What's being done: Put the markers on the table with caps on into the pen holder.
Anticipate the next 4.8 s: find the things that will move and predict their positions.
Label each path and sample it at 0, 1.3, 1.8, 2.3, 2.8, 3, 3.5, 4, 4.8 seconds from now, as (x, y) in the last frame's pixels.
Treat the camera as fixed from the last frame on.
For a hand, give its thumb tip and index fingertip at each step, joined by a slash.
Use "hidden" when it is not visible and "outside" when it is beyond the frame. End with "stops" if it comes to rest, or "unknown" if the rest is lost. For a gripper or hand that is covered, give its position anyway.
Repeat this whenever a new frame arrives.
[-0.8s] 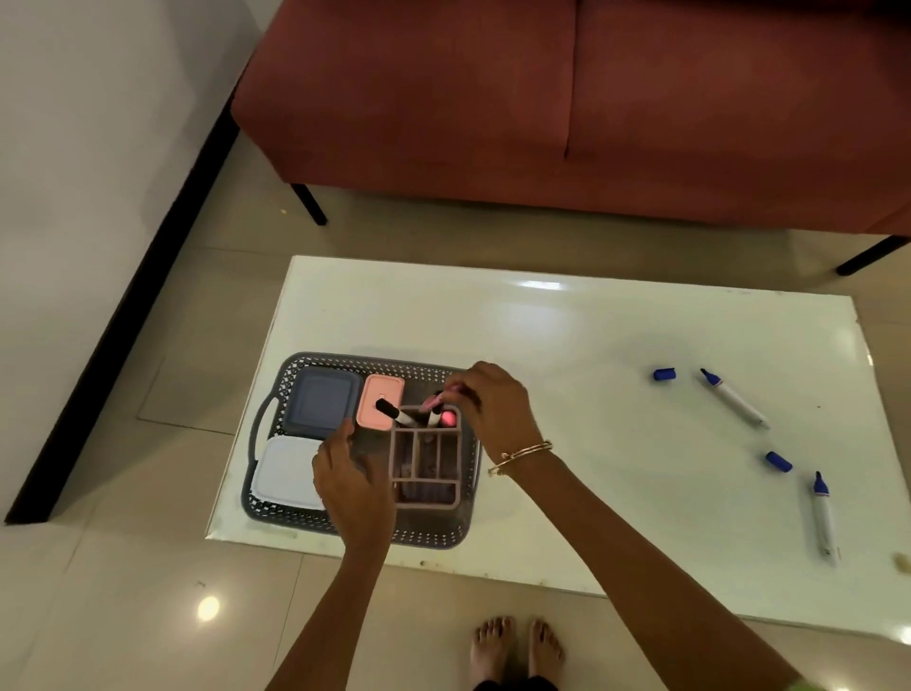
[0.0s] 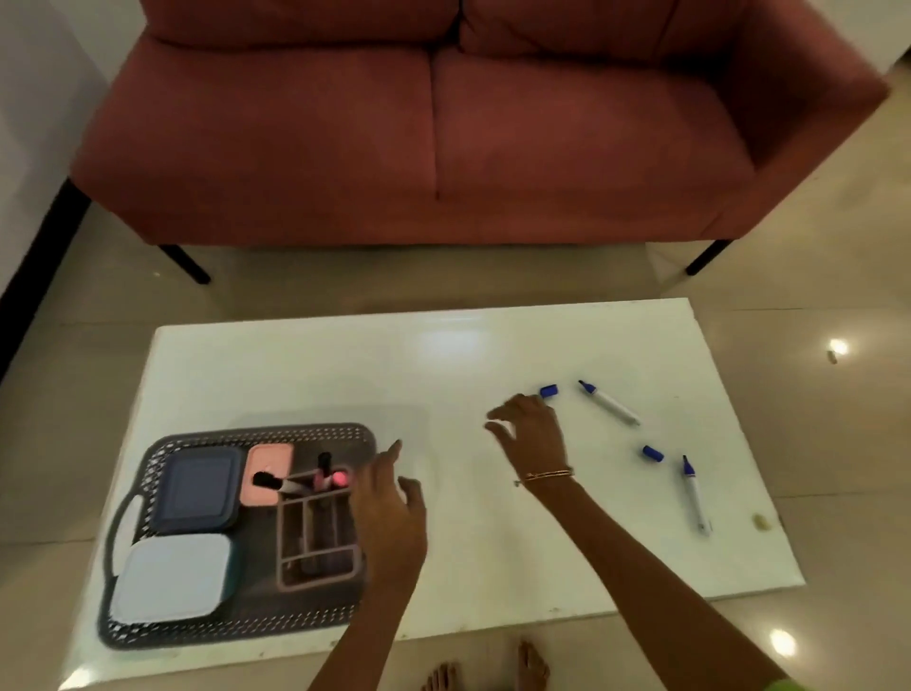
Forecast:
white marker with blue tip: (611, 403) (580, 390) (512, 420) (350, 509) (337, 564) stops
blue marker cap: (548, 390) (552, 389) (482, 420) (366, 474) (327, 564) (324, 567) (315, 575) stops
white marker with blue tip: (695, 496) (695, 496) (695, 496) (695, 496) (695, 496) (695, 496) (695, 496) (686, 484) (616, 437)
blue marker cap: (652, 453) (652, 453) (652, 453) (652, 453) (652, 453) (652, 453) (652, 453) (656, 453) (600, 433)
left hand: (406, 478)/(399, 446) (554, 396)/(556, 382) (492, 431)/(488, 413) (205, 510)/(199, 481) (227, 541)/(219, 513) (310, 482)/(305, 449) (648, 457)/(649, 434) (651, 452)/(646, 445) (599, 440)/(599, 433)
right hand: (487, 428)/(491, 426) (591, 403)/(588, 394) (516, 417)/(512, 419) (351, 515)/(354, 498) (328, 576)/(333, 550) (386, 544)/(383, 528) (693, 489)/(721, 484) (693, 485)/(696, 487) (628, 445)/(625, 439)

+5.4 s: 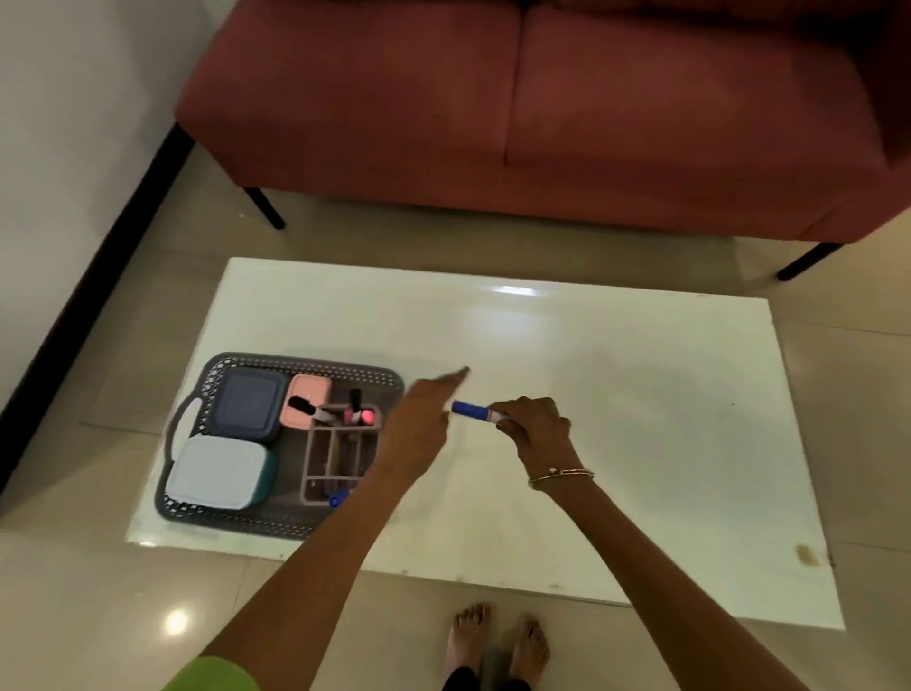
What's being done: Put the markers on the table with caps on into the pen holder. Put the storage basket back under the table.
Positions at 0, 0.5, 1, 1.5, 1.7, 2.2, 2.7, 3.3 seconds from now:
white marker with blue tip: hidden hidden hidden (334, 484) (337, 487) (281, 646) outside hidden
blue marker cap: (339, 497) (339, 497) (339, 497) (307, 482) (309, 486) (241, 661) outside (347, 574)
white marker with blue tip: (497, 417) (308, 474) (333, 483) (353, 491) (355, 493) (291, 670) outside (367, 585)
blue marker cap: (470, 410) (313, 451) (338, 475) (358, 496) (359, 497) (284, 685) outside (349, 587)
gray perforated storage basket: (280, 446) (280, 446) (280, 446) (314, 443) (316, 445) (268, 569) outside (346, 543)
pink marker with black cap: (353, 406) (353, 406) (353, 406) (367, 403) (368, 405) (325, 540) outside hidden
left hand: (445, 409)/(462, 367) (251, 426)/(255, 392) (220, 440)/(225, 402) (180, 434)/(180, 438) (168, 439)/(179, 441) (64, 590)/(77, 591) outside (245, 549)/(249, 548)
right hand: (497, 413)/(487, 407) (305, 469)/(310, 442) (293, 497)/(315, 462) (386, 448)/(383, 466) (394, 457)/(388, 462) (352, 618)/(348, 618) outside (404, 554)/(404, 560)

